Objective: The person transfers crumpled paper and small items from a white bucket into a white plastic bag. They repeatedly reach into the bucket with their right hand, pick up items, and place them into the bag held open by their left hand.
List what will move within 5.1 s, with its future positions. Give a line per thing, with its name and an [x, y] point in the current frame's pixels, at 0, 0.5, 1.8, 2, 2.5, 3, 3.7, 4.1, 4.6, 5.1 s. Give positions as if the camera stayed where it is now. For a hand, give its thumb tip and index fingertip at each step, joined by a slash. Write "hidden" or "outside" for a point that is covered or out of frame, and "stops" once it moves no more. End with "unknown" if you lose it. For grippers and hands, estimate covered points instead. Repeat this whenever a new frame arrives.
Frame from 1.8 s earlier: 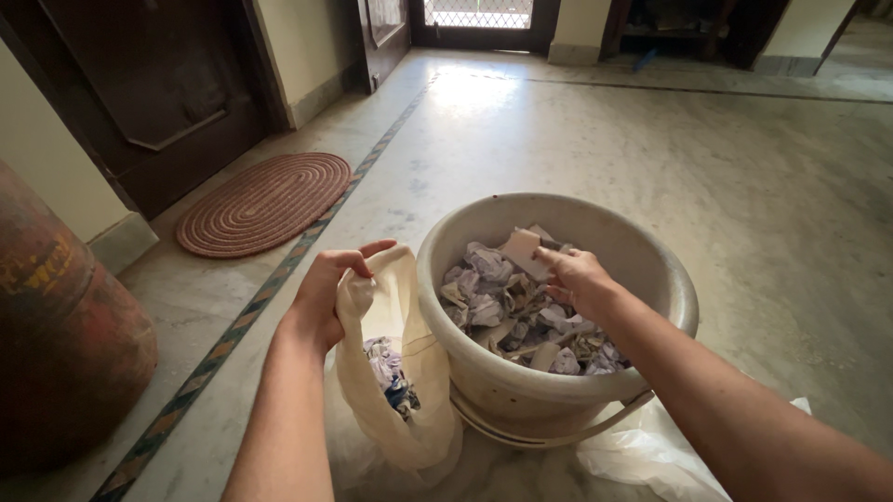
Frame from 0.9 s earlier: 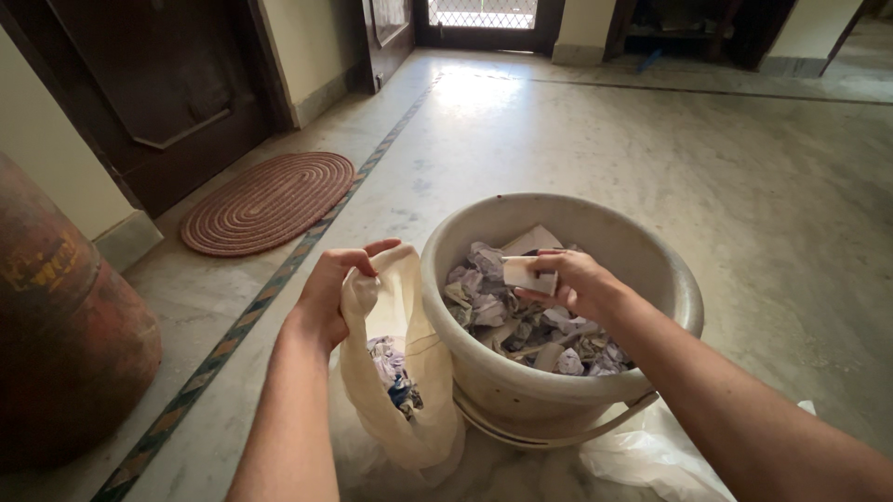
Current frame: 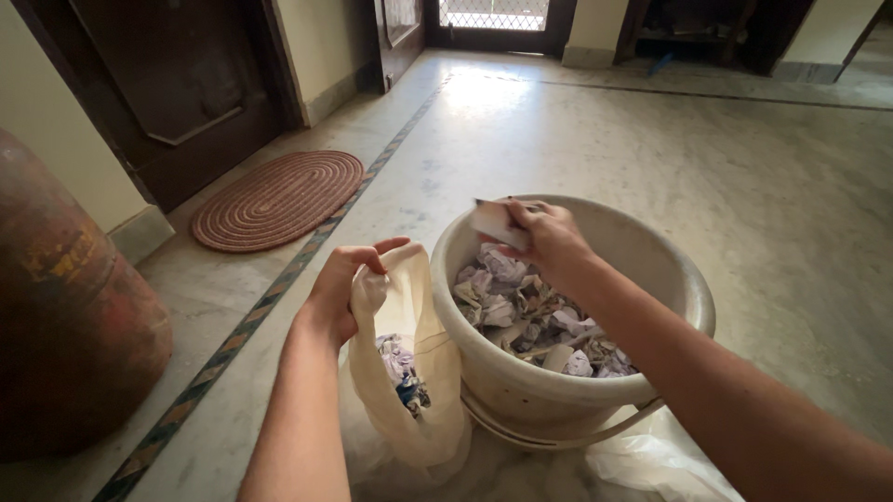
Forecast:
cream-white plastic bag: [406, 363] [402, 365] [398, 378] [401, 382] [405, 365] stops
flat white cardboard piece: [500, 223] [423, 337] hidden hidden hidden hidden hidden hidden hidden hidden
tan cardboard strip: [555, 357] [555, 357] [555, 357] [555, 357] [555, 357] [555, 357] [555, 357] [555, 357] [543, 353] [540, 306]
right hand: [515, 202]/[504, 209] [411, 308]/[407, 312] [381, 347]/[393, 342] [371, 321]/[378, 323] [507, 248]/[526, 241] [557, 350]/[581, 306] [548, 373]/[579, 317] [552, 381]/[574, 339] [559, 372]/[564, 346] [573, 309]/[578, 292]

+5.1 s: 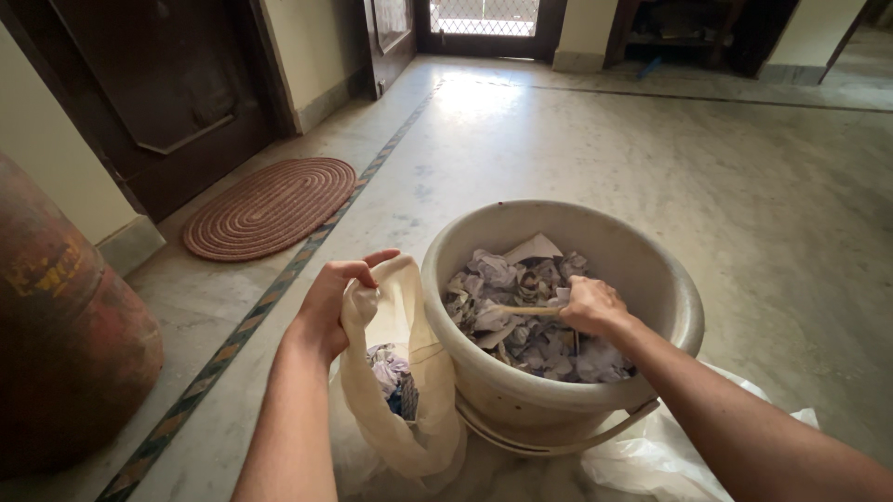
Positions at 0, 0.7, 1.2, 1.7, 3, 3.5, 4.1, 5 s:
tan cardboard strip: [533, 311] [525, 330] [520, 330] [527, 340] [572, 272] [569, 277] [571, 273] [563, 278]
right hand: [567, 313]/[572, 296] [564, 314]/[565, 302] [529, 333]/[556, 300] [528, 346]/[552, 334] [577, 296]/[598, 252] [581, 294]/[581, 270] [565, 282]/[583, 289] [557, 298]/[567, 290]

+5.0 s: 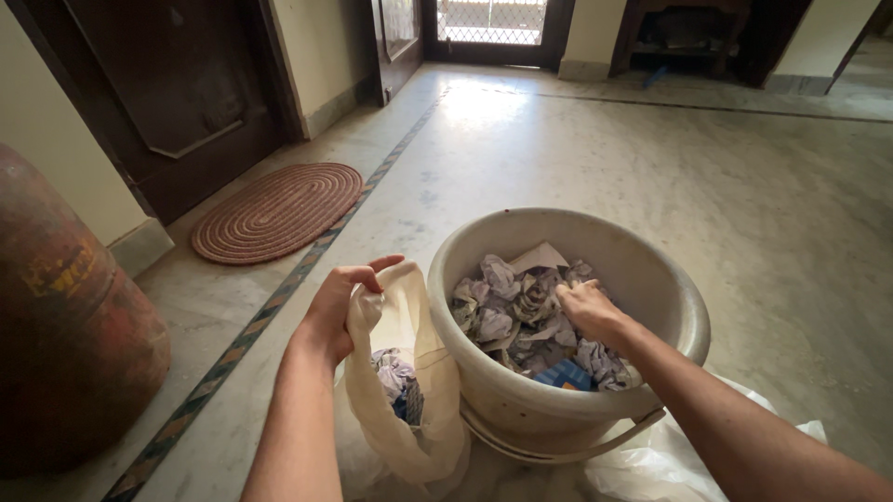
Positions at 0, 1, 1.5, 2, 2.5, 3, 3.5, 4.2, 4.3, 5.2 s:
cream-white plastic bag: [405, 378] [402, 380] [399, 380] [400, 380] [402, 381] [401, 397] [402, 398] [403, 388] [403, 387] [367, 371]
tan cardboard strip: [567, 286] [562, 268] [580, 255] [563, 269] [491, 293] [376, 331] [391, 372] [414, 432] stops
left hand: [377, 287]/[408, 260] [371, 288]/[403, 261] [364, 293]/[394, 263] [366, 290]/[397, 263] [371, 291]/[401, 263] [370, 288]/[401, 261] [380, 289]/[411, 260] [374, 293]/[407, 266] [371, 293]/[400, 267] [284, 257]/[302, 213]
right hand: [560, 305]/[570, 298] [575, 283]/[563, 270] [569, 265]/[584, 263] [571, 239]/[580, 282] [492, 215]/[489, 232] [383, 316]/[374, 330] [375, 355]/[395, 338] [411, 373]/[384, 365] [408, 374]/[374, 365] [603, 278]/[577, 278]

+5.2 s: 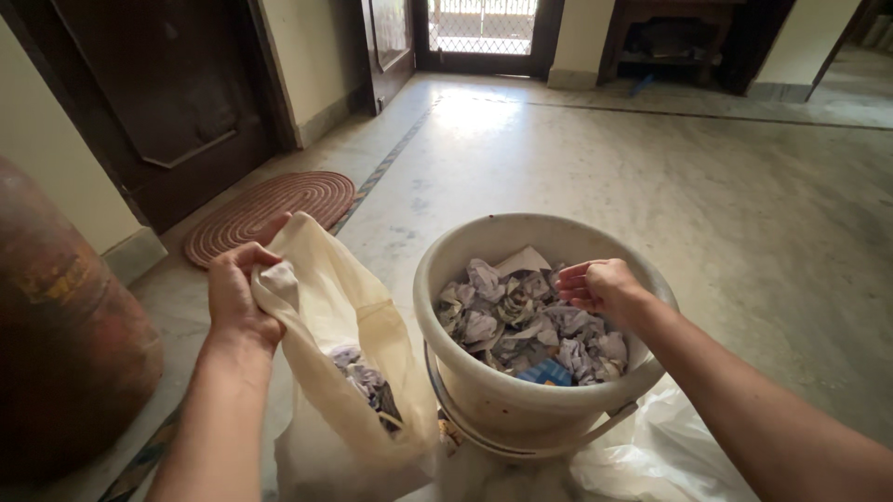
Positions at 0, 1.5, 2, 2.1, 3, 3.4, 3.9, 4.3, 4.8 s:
cream-white plastic bag: [353, 365] [369, 368] [375, 369] stops
crumpled white paper ball: [479, 328] [479, 328] [476, 321] [475, 319] [480, 321] [494, 301] [487, 223] [357, 245] [368, 325]
left hand: [272, 255]/[290, 213] [316, 291]/[365, 259] [323, 288]/[367, 254] [324, 286]/[368, 253] [331, 282]/[370, 249] [328, 284]/[367, 251] stops
right hand: [586, 277]/[561, 276] [480, 343]/[475, 305] [471, 343]/[495, 303] [473, 345]/[485, 313] [473, 350]/[484, 326] [486, 319]/[515, 269] [491, 197]/[478, 210] [359, 242]/[370, 229] [365, 346]/[360, 289]

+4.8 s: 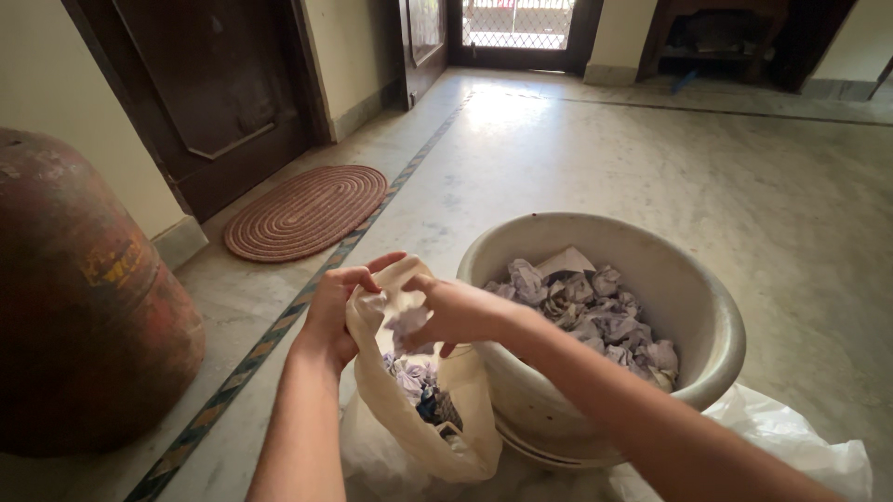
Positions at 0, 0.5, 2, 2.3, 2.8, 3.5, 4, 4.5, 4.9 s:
crumpled white paper ball: [409, 326] [420, 372] stops
crumpled newspaper ball: [565, 294] [565, 294] [565, 294] [565, 294] [558, 307] [568, 307] [575, 311] [595, 307] [591, 304]
left hand: [372, 282]/[407, 255] [373, 286]/[409, 255] [389, 290]/[422, 263] [395, 291]/[426, 264] [398, 294]/[430, 266] [399, 289]/[429, 261] stops
right hand: [409, 349]/[402, 290] [446, 242]/[442, 234] [566, 330]/[573, 266] [553, 336]/[557, 274] [546, 344]/[555, 322] [567, 291]/[553, 294] [545, 306]/[571, 293] [582, 268]/[579, 286] [567, 273]/[575, 291]

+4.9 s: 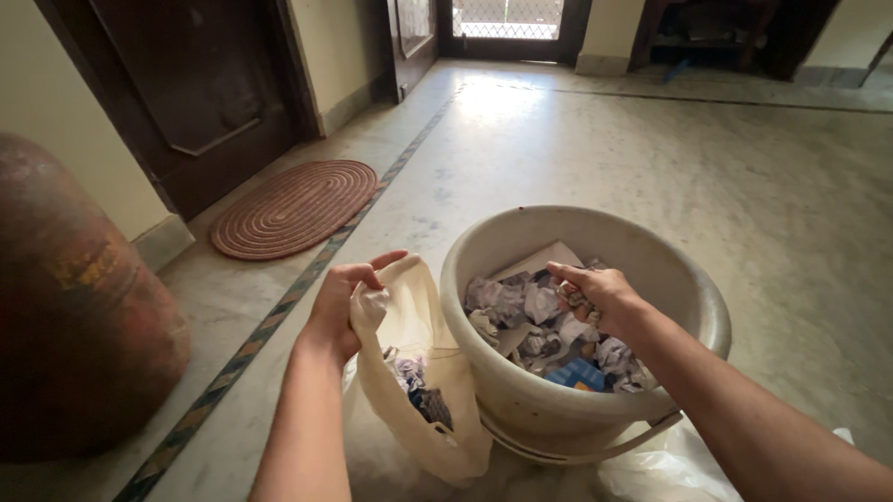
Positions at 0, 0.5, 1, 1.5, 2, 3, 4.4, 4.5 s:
crumpled newspaper ball: [576, 297] [557, 239] [420, 290] [407, 381] hidden hidden hidden hidden
left hand: [375, 282]/[408, 253] [369, 283]/[403, 254] [361, 282]/[395, 253] [355, 283]/[388, 254] [354, 284]/[387, 252] [370, 285]/[403, 255] stops
right hand: [554, 266]/[562, 283] [554, 195]/[555, 227] [405, 306]/[432, 264] [378, 308]/[386, 286] [483, 244]/[475, 251] [585, 336]/[597, 295] [625, 392]/[635, 366] [641, 383]/[644, 367]

